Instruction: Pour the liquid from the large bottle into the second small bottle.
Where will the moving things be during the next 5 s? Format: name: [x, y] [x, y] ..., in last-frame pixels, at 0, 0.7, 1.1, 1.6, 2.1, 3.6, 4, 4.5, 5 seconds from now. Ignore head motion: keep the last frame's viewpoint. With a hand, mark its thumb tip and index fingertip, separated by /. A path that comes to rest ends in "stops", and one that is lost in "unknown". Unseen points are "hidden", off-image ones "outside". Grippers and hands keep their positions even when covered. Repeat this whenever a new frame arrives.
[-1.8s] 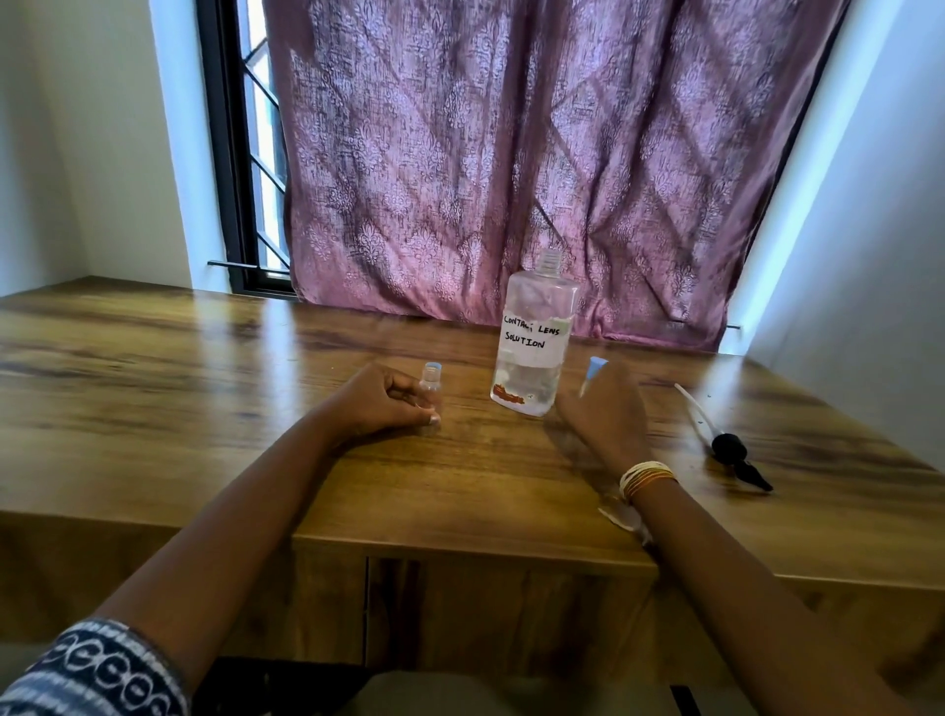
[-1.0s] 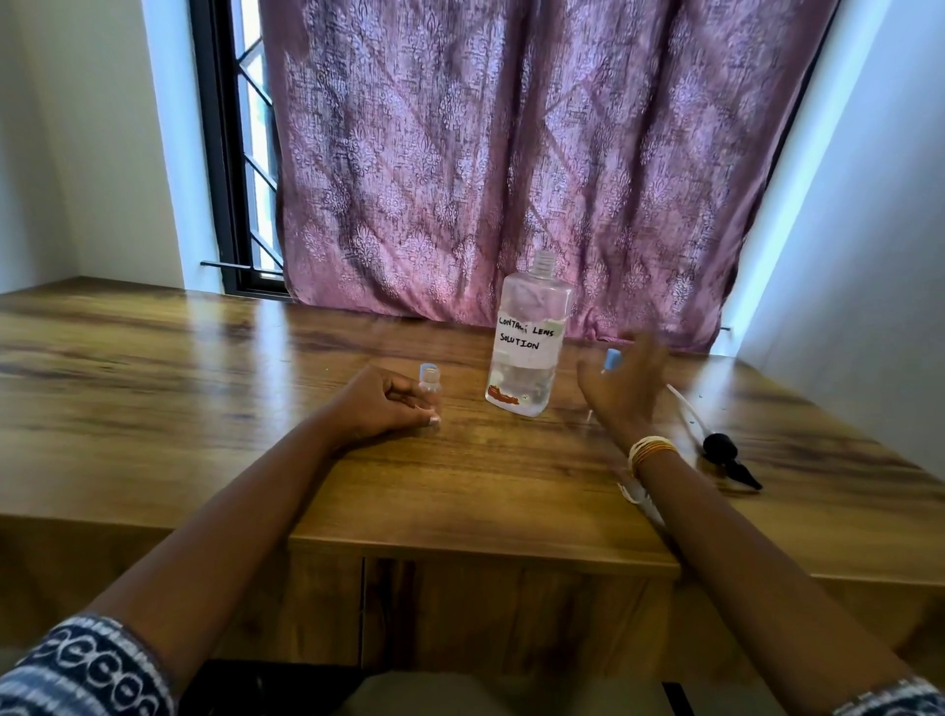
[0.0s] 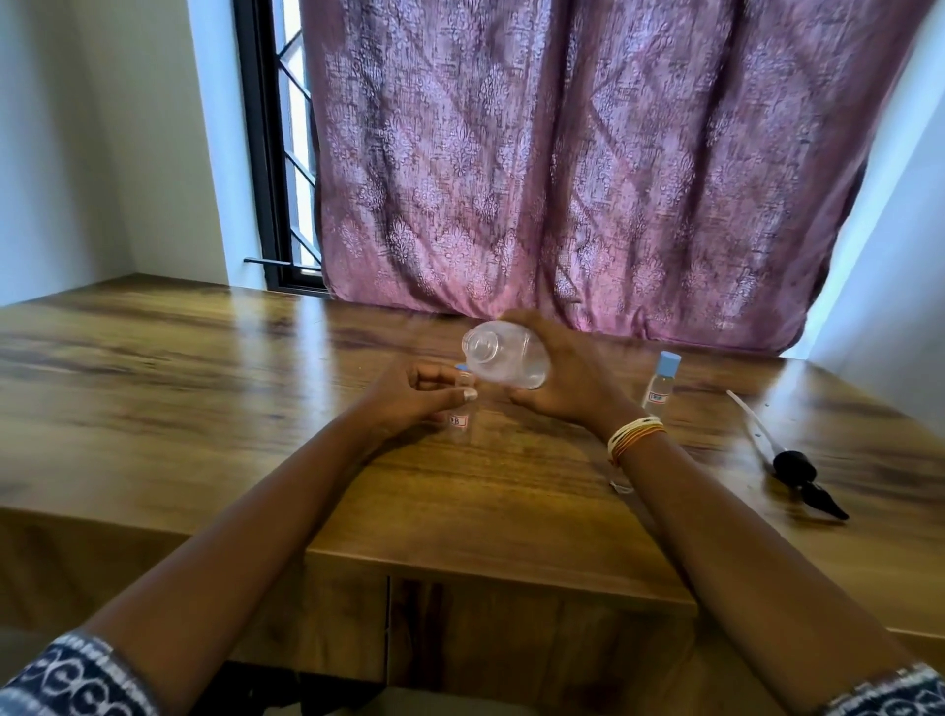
large clear bottle labeled contact lens solution: [529, 359] [540, 357] [542, 351] [544, 345] [547, 341] stops
right hand: [500, 390]/[504, 319] [500, 370]/[498, 326] [508, 364]/[500, 324] [513, 360]/[500, 321] stops

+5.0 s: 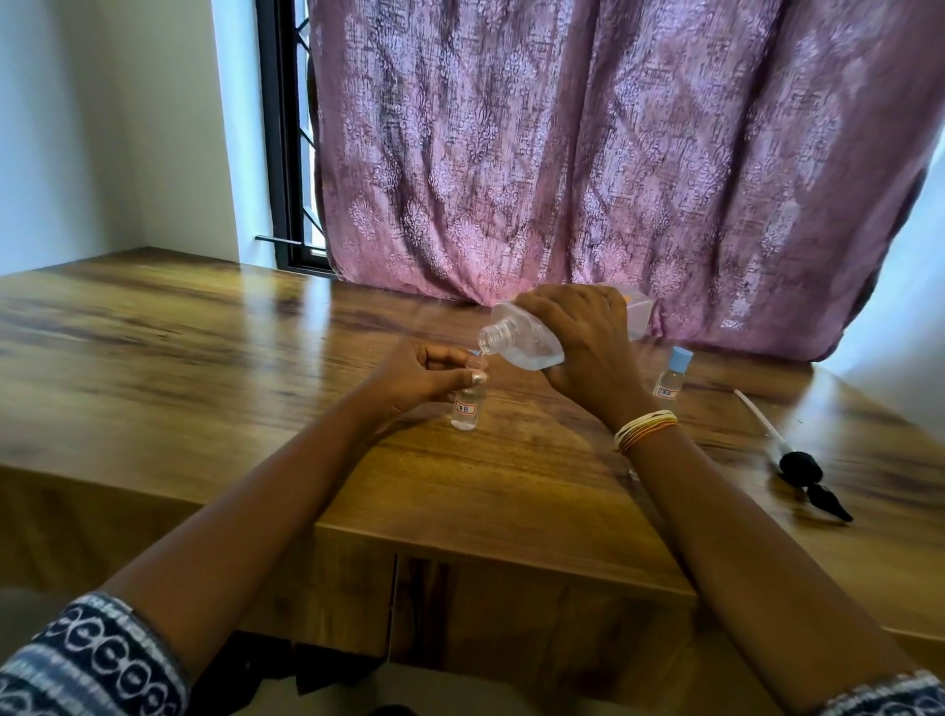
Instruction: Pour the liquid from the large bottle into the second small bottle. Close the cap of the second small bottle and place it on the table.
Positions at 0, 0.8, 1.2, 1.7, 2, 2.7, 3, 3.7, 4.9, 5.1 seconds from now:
large clear bottle labeled contact lens solution: [565, 328] [564, 329] [546, 342] [559, 324] [563, 326] [575, 321] stops
left hand: [479, 378]/[483, 368] [479, 381]/[482, 368] [480, 378]/[483, 365] [481, 380]/[485, 370] [481, 381]/[486, 369] [481, 412]/[487, 383] [481, 416]/[487, 387] [473, 414]/[479, 389] [475, 402]/[481, 391] [471, 404]/[478, 397]
right hand: [525, 343]/[520, 299] [529, 342]/[520, 298] [514, 353]/[519, 305] [537, 321]/[572, 265] [554, 320]/[579, 279] [550, 385]/[582, 335] [558, 398]/[584, 368] [475, 379]/[463, 379] [456, 360]/[476, 349] [444, 373]/[473, 338]

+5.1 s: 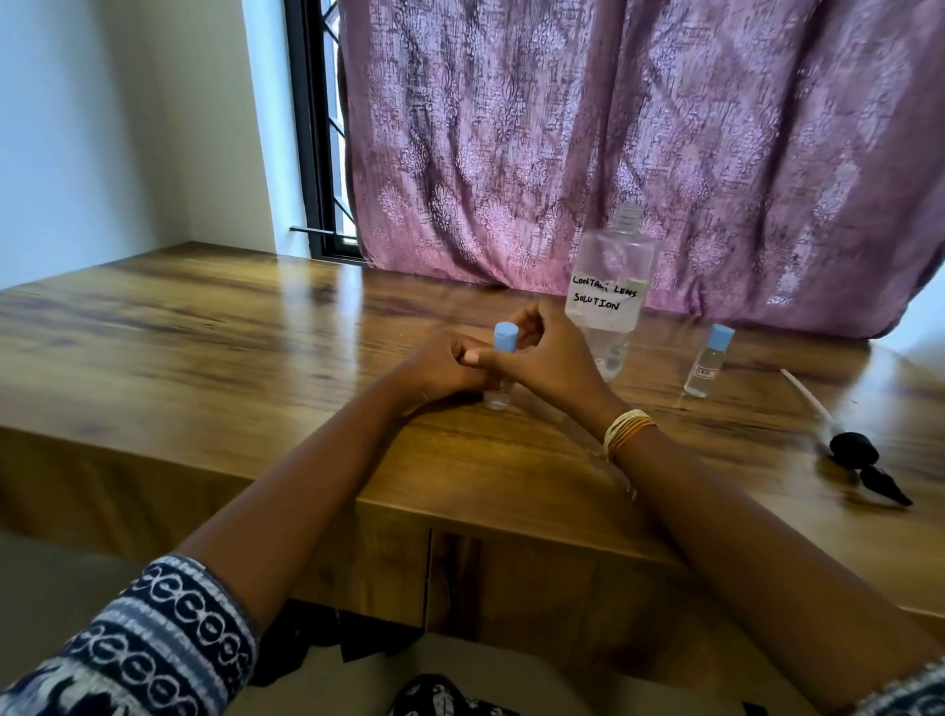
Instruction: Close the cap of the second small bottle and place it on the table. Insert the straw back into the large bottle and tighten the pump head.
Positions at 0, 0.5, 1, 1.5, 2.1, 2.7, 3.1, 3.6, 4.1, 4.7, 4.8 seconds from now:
small clear bottle: [499, 382] [501, 382] [501, 381] [500, 381] [501, 380] [500, 380] [505, 372] [516, 358] [530, 357] stops
light blue bottle cap: [505, 337] [509, 334] [506, 334] [505, 335] [507, 336] [505, 336] [510, 332] [518, 323] stops
black pump head with straw: [852, 450] [852, 450] [852, 450] [852, 450] [852, 450] [852, 450] [852, 450] [852, 450] [852, 450] [804, 410] [789, 414]
left hand: [501, 386]/[509, 379] [506, 385]/[511, 369] [504, 384]/[513, 369] [506, 385]/[515, 372] [505, 386]/[514, 368] [502, 387]/[509, 369] [508, 388]/[511, 373] [528, 374]/[511, 347] [605, 374]/[596, 342] [646, 436]/[647, 425] [648, 432]/[650, 424]
right hand: [475, 355]/[503, 320] [480, 340]/[504, 330] [488, 350]/[500, 309] [498, 353]/[501, 302] [503, 351]/[502, 322] [500, 350]/[501, 324] [509, 347]/[511, 320] [584, 349]/[582, 359] [673, 372]/[676, 387] [785, 405]/[783, 405] [797, 385]/[778, 391]

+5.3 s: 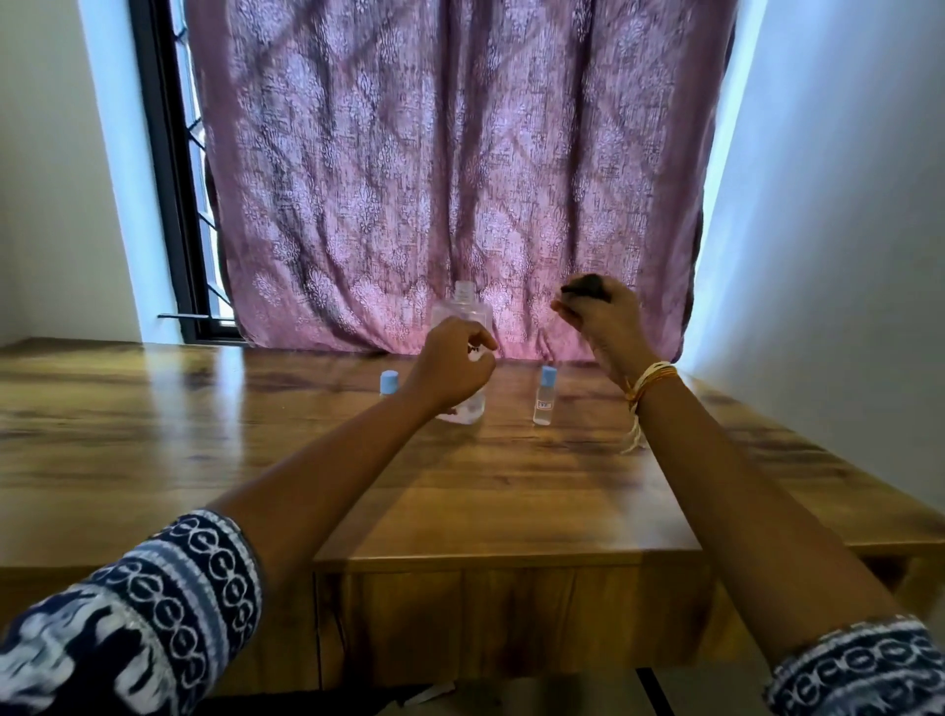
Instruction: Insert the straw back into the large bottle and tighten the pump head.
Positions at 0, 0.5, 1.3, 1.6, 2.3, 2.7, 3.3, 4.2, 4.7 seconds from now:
large clear bottle labeled contact lens solution: [462, 359] [459, 356] [471, 376] [473, 378] [474, 382] stops
black pump head with straw: [582, 292] [543, 193] [527, 88] [506, 146] [475, 280] [477, 289] stops
left hand: [488, 354]/[493, 348] [481, 293]/[459, 285] [484, 311]/[466, 323] [484, 313]/[467, 327] [487, 312]/[478, 312] [478, 318]/[472, 312] [483, 322]/[469, 309] [489, 332]/[481, 320] [487, 333]/[478, 323]
right hand: [559, 305]/[566, 288] [527, 173]/[533, 194] [511, 71]/[521, 107] [491, 127]/[501, 159] [456, 284]/[485, 302] [477, 289]/[467, 274] [484, 294]/[471, 279] [458, 305]/[469, 288] [468, 303]/[466, 282]

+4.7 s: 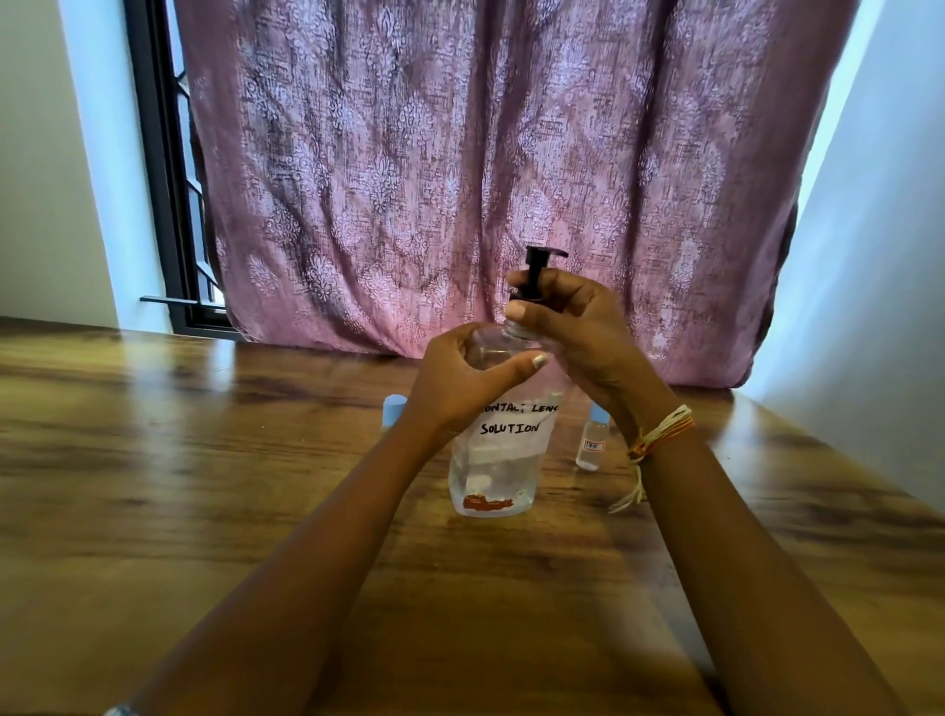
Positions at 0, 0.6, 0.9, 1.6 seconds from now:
large clear bottle labeled contact lens solution: [506, 419] [506, 418] [507, 417] [508, 392]
left hand: [533, 357]/[520, 340] [531, 353]/[516, 333] [532, 370]/[511, 337] [486, 464]/[473, 420]
right hand: [510, 314]/[508, 284] [522, 311]/[518, 283] [531, 337]/[515, 326] [508, 465]/[523, 422]

